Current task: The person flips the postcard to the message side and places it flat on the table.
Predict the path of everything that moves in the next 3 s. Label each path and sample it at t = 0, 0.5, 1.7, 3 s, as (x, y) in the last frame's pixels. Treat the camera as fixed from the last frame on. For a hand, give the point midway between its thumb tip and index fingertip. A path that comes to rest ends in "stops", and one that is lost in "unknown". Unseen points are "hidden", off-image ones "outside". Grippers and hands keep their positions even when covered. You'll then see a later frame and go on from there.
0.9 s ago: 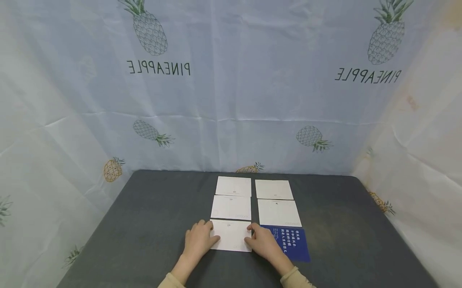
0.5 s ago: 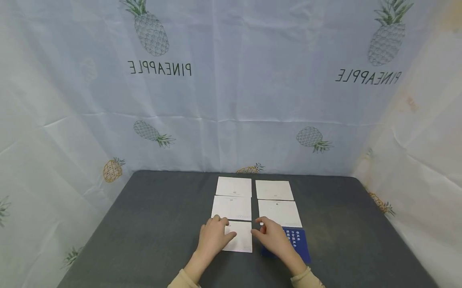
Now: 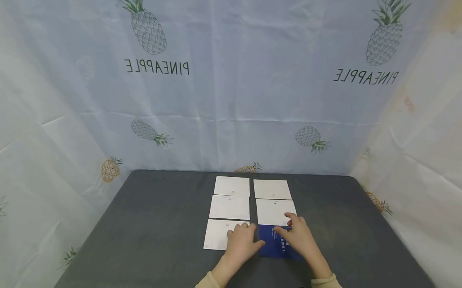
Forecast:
blue postcard with white message side: (282, 242) (282, 243) (286, 232) (282, 240)
left hand: (260, 240) (266, 247) (266, 234) (266, 251)
right hand: (282, 224) (301, 239) (312, 225) (304, 245)

